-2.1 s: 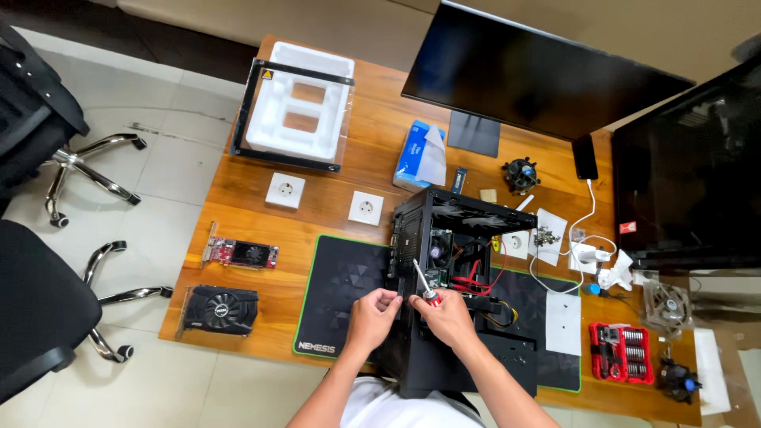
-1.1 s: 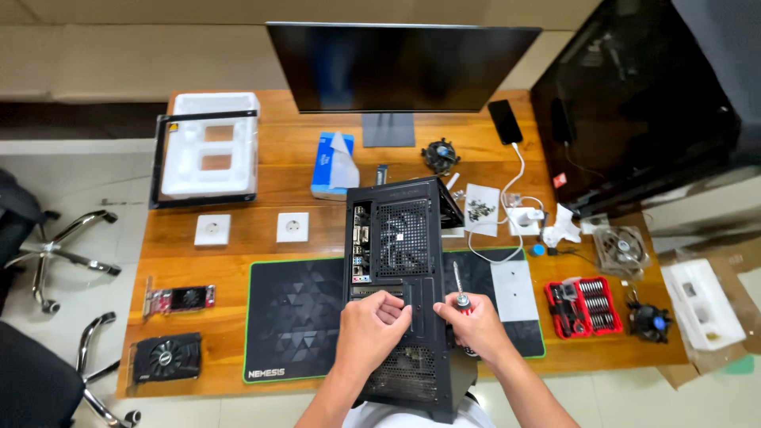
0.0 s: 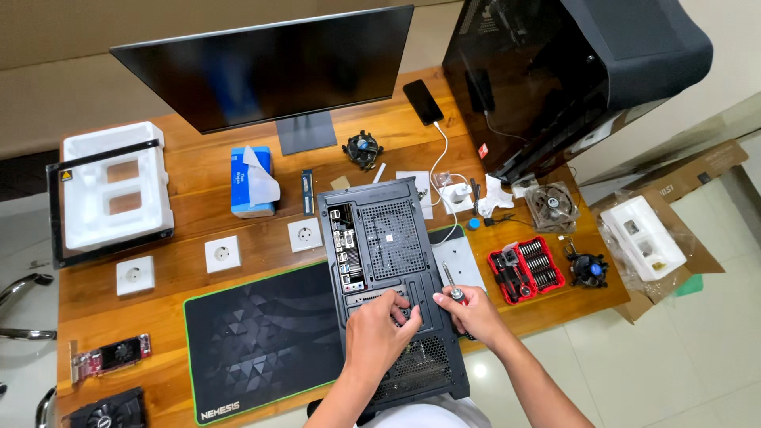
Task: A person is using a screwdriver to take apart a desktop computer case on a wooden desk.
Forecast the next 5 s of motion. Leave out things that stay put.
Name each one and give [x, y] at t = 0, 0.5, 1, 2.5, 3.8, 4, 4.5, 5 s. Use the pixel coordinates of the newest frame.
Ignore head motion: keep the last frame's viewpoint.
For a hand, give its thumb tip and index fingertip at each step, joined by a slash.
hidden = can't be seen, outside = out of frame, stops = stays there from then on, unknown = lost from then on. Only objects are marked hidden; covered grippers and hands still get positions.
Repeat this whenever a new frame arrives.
red-handled screwdriver: [455, 291] [469, 310] [469, 324] [435, 305] [434, 310] [436, 306] stops
left hand: [415, 310]/[405, 310] [420, 318]/[410, 306] [417, 318]/[418, 302] [419, 311]/[428, 298] [418, 311]/[424, 299] [417, 312]/[426, 301] [420, 315]/[422, 299] [420, 314]/[421, 297]
right hand: [435, 296]/[447, 307] [471, 318]/[457, 303] [476, 331]/[466, 311] [422, 316]/[439, 287] [439, 322]/[440, 304] [482, 333]/[441, 324] [446, 314]/[450, 285] [435, 318]/[449, 285]

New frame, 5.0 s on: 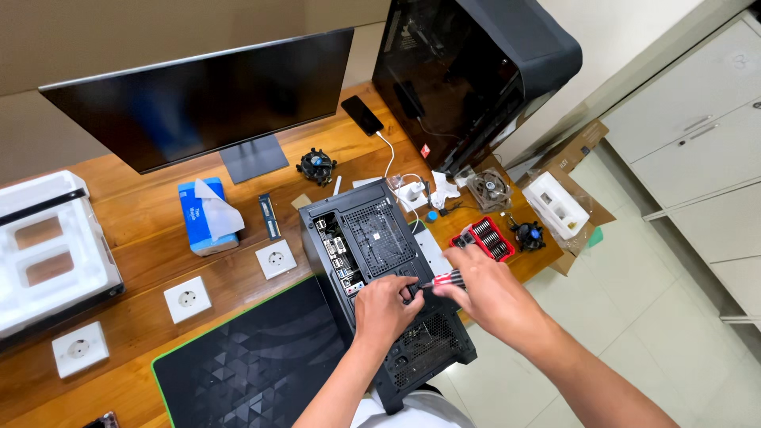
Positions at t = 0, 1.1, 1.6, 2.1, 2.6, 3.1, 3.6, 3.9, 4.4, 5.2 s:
right hand: [441, 289]/[444, 259] [454, 286]/[434, 274] [447, 288]/[436, 278] [450, 278]/[443, 256] [452, 281]/[448, 263] [447, 272]/[452, 269] [444, 272]/[453, 268] [445, 287]/[444, 262] [445, 279]/[450, 266] [461, 286]/[444, 269]

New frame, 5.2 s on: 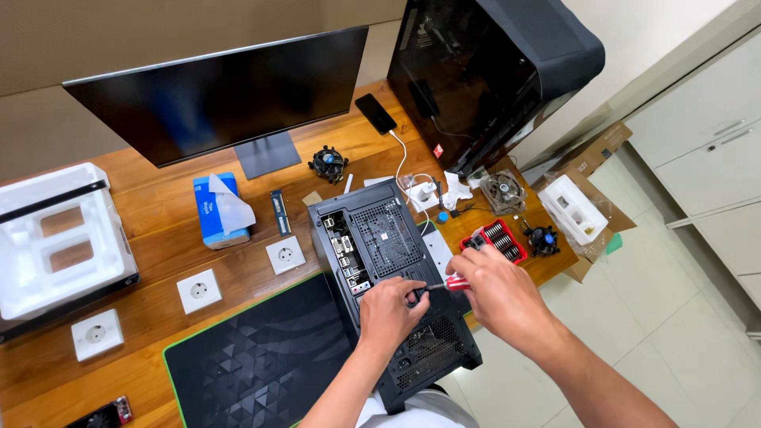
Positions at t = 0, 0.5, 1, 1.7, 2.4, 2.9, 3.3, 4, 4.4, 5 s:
open black desktop computer case: [392, 292] [394, 292] [395, 289] [407, 286] [412, 281] [412, 285] [410, 283] [410, 277] [408, 278] [398, 286]
red-handled screwdriver: [453, 283] [454, 284] [500, 269] [470, 283] [459, 276] hidden hidden [512, 220] stops
right hand: [468, 291]/[451, 273] [482, 292]/[454, 284] [497, 284]/[503, 250] [447, 293]/[450, 290] [435, 289]/[442, 283] [437, 298]/[431, 285] [436, 282]/[433, 280] [438, 260]/[437, 260] [440, 253]/[440, 248] [434, 282]/[427, 279]

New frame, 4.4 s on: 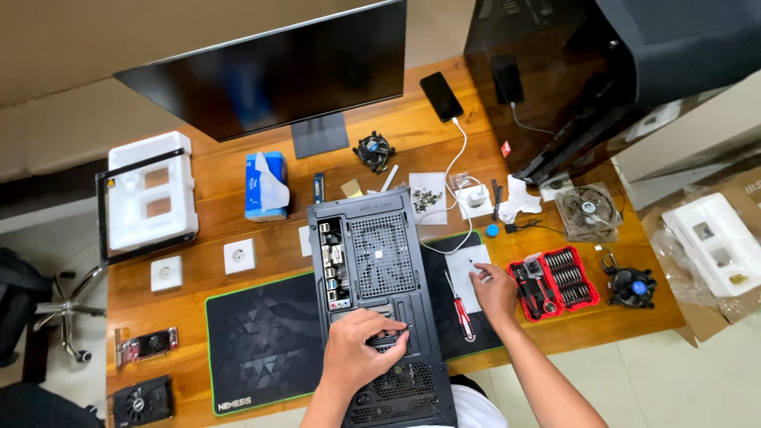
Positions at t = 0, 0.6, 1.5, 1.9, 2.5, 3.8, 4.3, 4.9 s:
left hand: [404, 332]/[404, 329] [403, 332]/[400, 332] [400, 332]/[401, 329] [399, 330]/[404, 326] [402, 328]/[402, 312] [399, 331]/[389, 344] stops
right hand: [472, 273]/[475, 267] [434, 314]/[430, 306] [407, 333]/[404, 320] [407, 334]/[405, 316] [404, 331]/[404, 306] [425, 330]/[427, 308] [410, 309]/[402, 296] [404, 301]/[395, 298]

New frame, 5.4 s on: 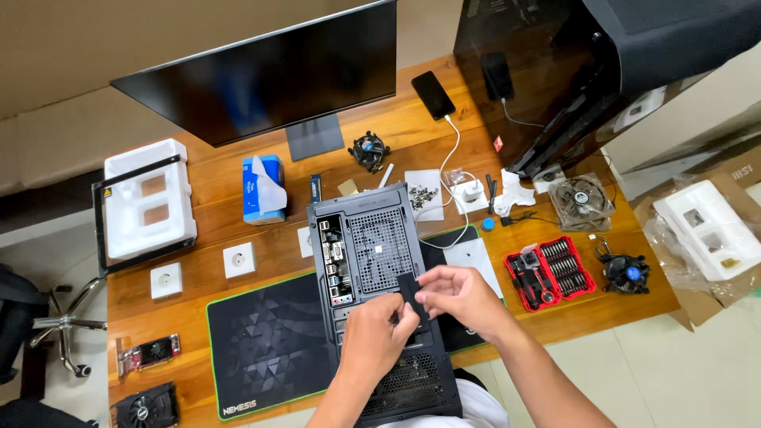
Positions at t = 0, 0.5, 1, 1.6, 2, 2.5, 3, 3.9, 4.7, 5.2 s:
open black desktop computer case: [383, 307] [381, 304] [379, 300] [380, 299] [379, 298] [377, 296] [375, 292] [373, 310] [367, 310] [358, 306]
small black slot cover plate: [413, 297] [458, 274] [498, 294] [498, 265] [503, 238] stops
left hand: [408, 310]/[389, 329] [406, 312]/[395, 332] [406, 326]/[402, 339] [406, 327]/[401, 339] [405, 328]/[400, 341] [405, 327]/[399, 340] [406, 324]/[399, 340] [350, 318]/[349, 298] [336, 322]/[340, 313] [324, 322]/[330, 315]
right hand: [416, 297]/[416, 285] [465, 282]/[466, 275] [499, 302]/[501, 297] [504, 270]/[502, 266] [505, 246]/[506, 243] [498, 242]/[498, 240] [501, 247]/[500, 244] [421, 311]/[429, 304] [408, 308]/[424, 300] [395, 309]/[413, 300]

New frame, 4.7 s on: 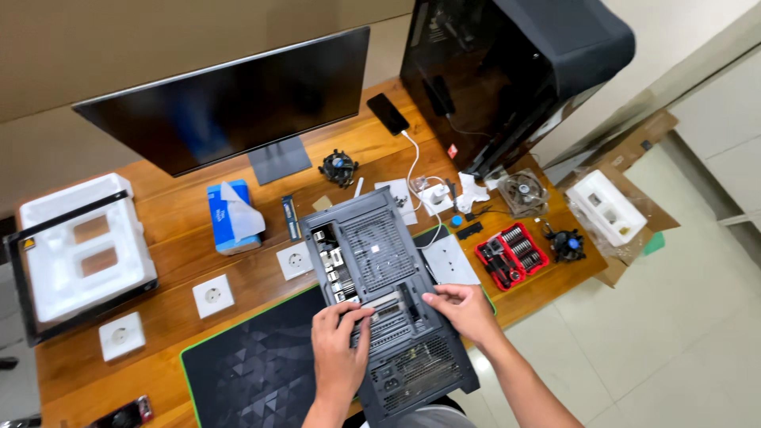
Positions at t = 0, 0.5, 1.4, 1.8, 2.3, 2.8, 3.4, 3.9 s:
open black desktop computer case: [389, 306] [381, 304] [337, 326] [322, 335] [299, 344] [292, 344] [302, 342] [317, 341]
left hand: [368, 319]/[371, 310] [354, 324]/[358, 315] [302, 346]/[305, 337] [306, 365]/[310, 355] [253, 382]/[257, 375] [222, 397]/[225, 390] [233, 391]/[238, 384] [253, 388]/[255, 382]
right hand: [424, 298]/[432, 290] [415, 299]/[424, 291] [369, 324]/[378, 313] [346, 340]/[347, 341] [275, 373]/[281, 378] [229, 398]/[231, 402] [232, 398]/[243, 401] [247, 398]/[259, 401]

